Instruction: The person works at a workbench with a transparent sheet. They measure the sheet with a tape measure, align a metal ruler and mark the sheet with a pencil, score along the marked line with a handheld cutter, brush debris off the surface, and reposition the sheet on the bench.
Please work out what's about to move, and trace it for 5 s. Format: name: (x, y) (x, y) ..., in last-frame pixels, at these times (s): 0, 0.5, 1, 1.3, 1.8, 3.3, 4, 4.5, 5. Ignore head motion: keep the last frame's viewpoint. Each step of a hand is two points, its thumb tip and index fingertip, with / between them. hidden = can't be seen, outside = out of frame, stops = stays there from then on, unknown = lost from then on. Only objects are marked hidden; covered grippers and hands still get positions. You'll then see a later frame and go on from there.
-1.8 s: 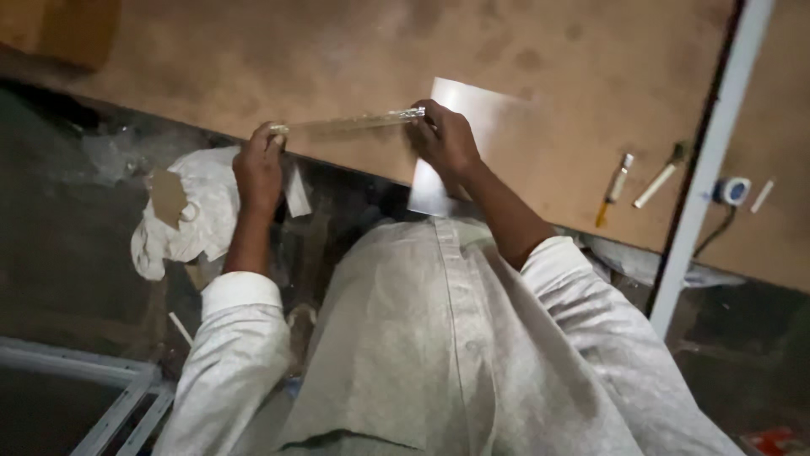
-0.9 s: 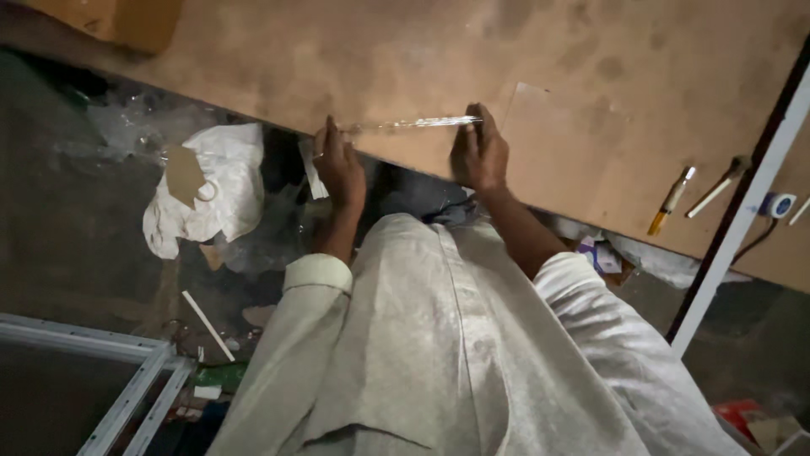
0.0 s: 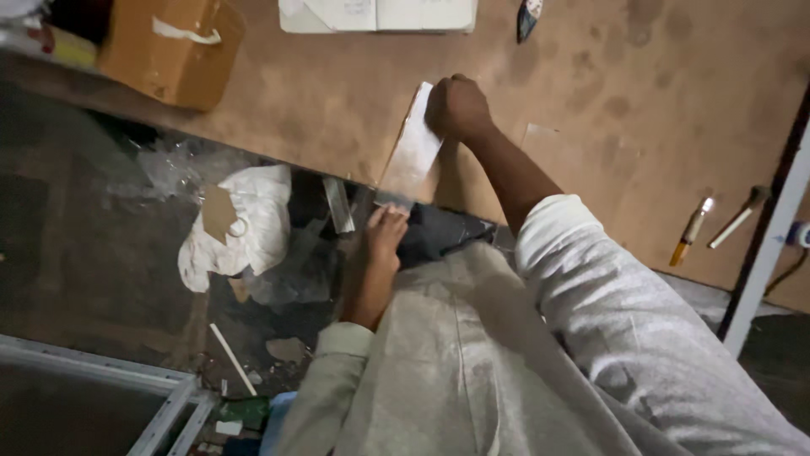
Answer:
narrow transparent glass strip: (411, 146) (398, 139) (384, 126) stops
square transparent glass sheet: (572, 196) (572, 196) (572, 196) (572, 202) (591, 219) (558, 151) stops
blue and white tape measure: (800, 234) (800, 234) (800, 234) (800, 234) (800, 234) (809, 230) (591, 252) (549, 238) (680, 272)
white pencil: outside outside outside outside outside outside outside outside (703, 260)
left hand: (390, 199)/(394, 192) (390, 199)/(390, 186) (448, 244)/(440, 236) (479, 235)/(478, 230) (523, 277)/(520, 266) (506, 256)/(496, 246) (583, 227)/(593, 231) (546, 222)/(538, 214) (702, 282)/(686, 242)
right hand: (435, 101)/(440, 108) (419, 115)/(420, 84) (594, 275)/(603, 280) (552, 278)/(552, 288) (571, 268)/(567, 247) (786, 217)/(801, 224) outside outside (693, 253)/(683, 242)

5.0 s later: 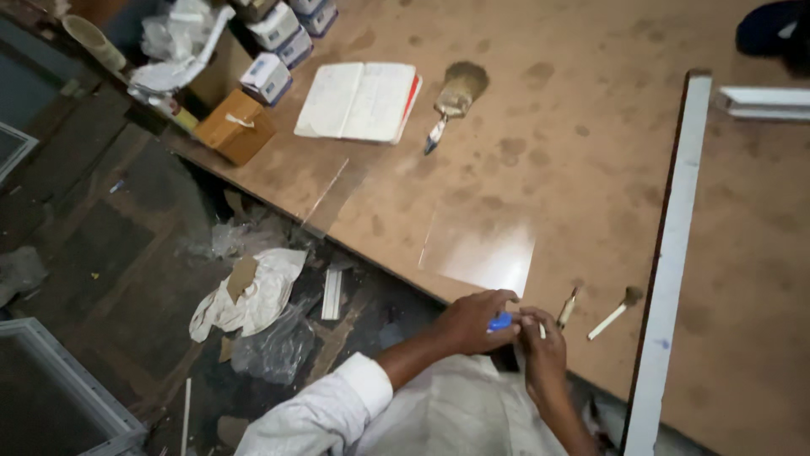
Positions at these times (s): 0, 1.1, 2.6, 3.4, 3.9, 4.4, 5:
blue and white tape measure: (501, 322) (449, 221) (445, 192) stops
white pencil: (542, 329) (601, 318) (514, 252) (517, 223) stops
left hand: (514, 329)/(510, 298) (436, 222)/(439, 222) (438, 199)/(435, 196) stops
right hand: (529, 319)/(526, 311) (578, 299)/(593, 299) (511, 244)/(511, 245) (513, 216)/(515, 215) stops

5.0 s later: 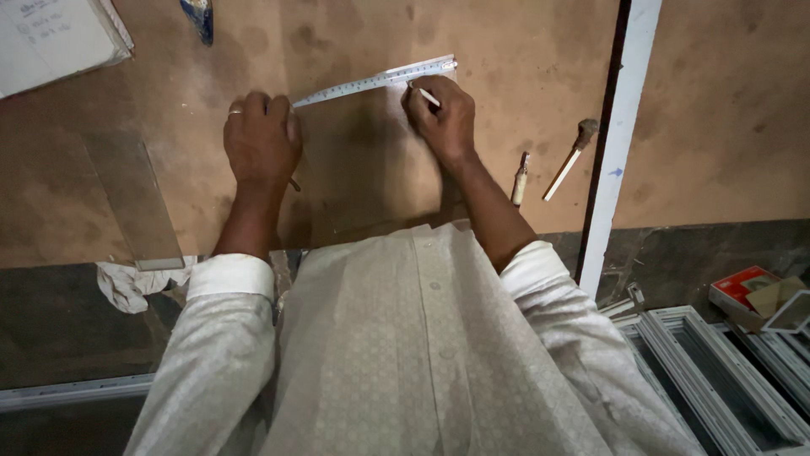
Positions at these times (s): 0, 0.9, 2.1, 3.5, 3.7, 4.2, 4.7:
blue and white tape measure: (301, 103) (310, 181) (336, 215) (339, 225) stops
white pencil: (425, 94) (506, 224) (461, 227) (454, 238) (450, 224) (446, 218) (446, 216)
left hand: (291, 115)/(283, 110) (310, 183)/(308, 180) (328, 222)/(323, 217) (330, 230)/(328, 227) stops
right hand: (418, 90)/(416, 85) (500, 219)/(503, 215) (453, 228)/(454, 220) (447, 236)/(449, 234) (442, 223)/(445, 219) (439, 214)/(440, 210) (438, 213)/(439, 211)

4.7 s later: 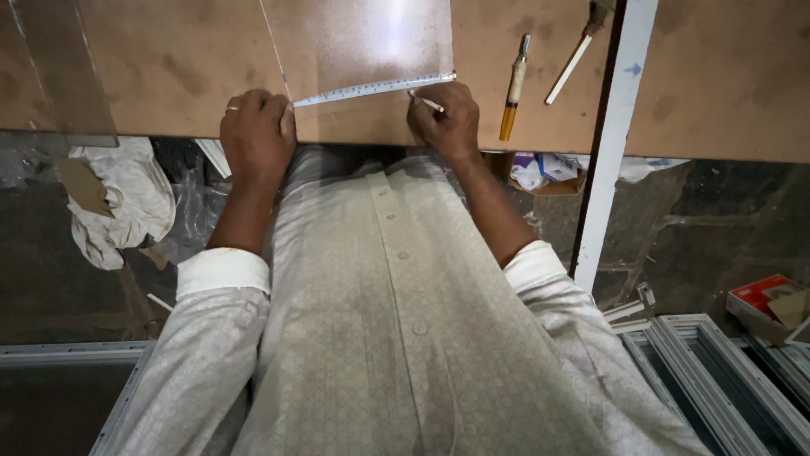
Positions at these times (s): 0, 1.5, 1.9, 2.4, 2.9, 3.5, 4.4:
square transparent glass sheet: (362, 44) (362, 44) (362, 44) (362, 44) (362, 44) (362, 44) (358, 2)
blue and white tape measure: (301, 103) (301, 103) (301, 103) (302, 102) (306, 109) (330, 143) (450, 112)
white pencil: (428, 101) (426, 99) (427, 97) (477, 110) (503, 103) (444, 123) (483, 79)
left hand: (289, 110)/(285, 105) (290, 109)/(286, 104) (290, 110)/(286, 105) (290, 111)/(286, 106) (294, 115)/(291, 109) (341, 135)/(335, 122) (386, 103)/(406, 88)
right hand: (418, 98)/(419, 94) (417, 96)/(418, 92) (418, 96)/(419, 91) (472, 104)/(472, 98) (484, 100)/(492, 83) (416, 133)/(424, 123) (439, 125)/(456, 86)

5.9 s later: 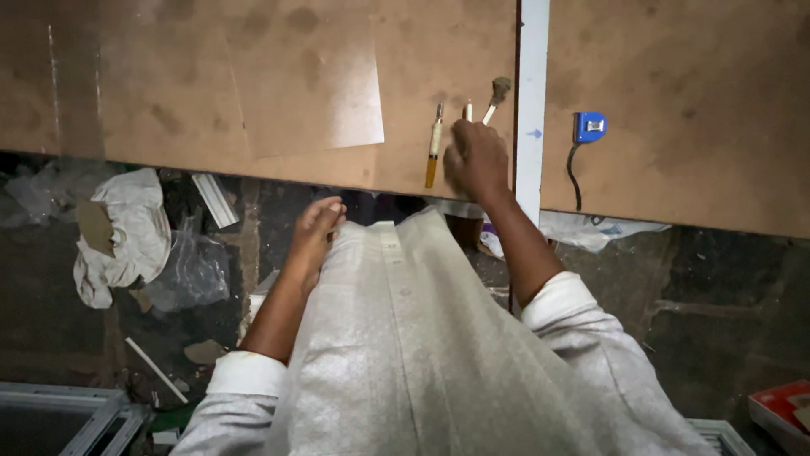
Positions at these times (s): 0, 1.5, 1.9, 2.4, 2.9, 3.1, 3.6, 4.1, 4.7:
square transparent glass sheet: (308, 86) (308, 86) (308, 86) (289, 68) (280, 46) (278, 48) (305, 76) stops
white pencil: (468, 111) (459, 89) stops
long metal ruler: (530, 114) (531, 118) (530, 123) (413, 85) (339, 70) (343, 81) (340, 119) (342, 143) (342, 142)
left hand: (335, 207)/(341, 201) (334, 195)/(340, 190) (308, 186)/(312, 180) (290, 168)/(283, 123) (314, 159)/(305, 114) (306, 156)/(305, 115) (321, 143)/(313, 53) (322, 150)/(330, 70) (322, 149)/(330, 70)
right hand: (453, 148)/(456, 131) (508, 179)/(539, 169) (508, 176)/(530, 156) (413, 232)/(437, 204) (346, 231)/(378, 208) (347, 222)/(379, 199) (339, 224)/(375, 208) (332, 229)/(362, 221) (336, 226)/(364, 216)

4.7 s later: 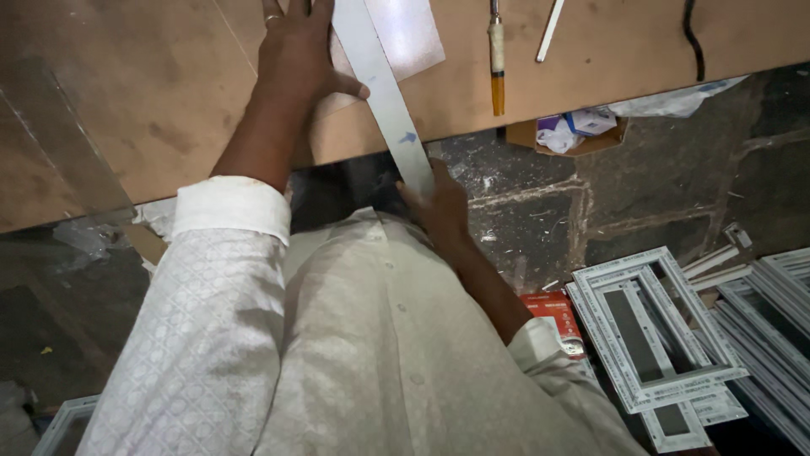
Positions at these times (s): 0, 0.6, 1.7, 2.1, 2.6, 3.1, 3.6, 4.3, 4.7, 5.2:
long metal ruler: (380, 82) (378, 70) (372, 62) (373, 64) (379, 75) stops
left hand: (355, 97)/outside (357, 101)/outside (356, 102)/outside (356, 101)/outside (361, 100)/outside (362, 102)/outside (363, 100)/outside (363, 100)/outside (371, 94)/outside (366, 93)/outside

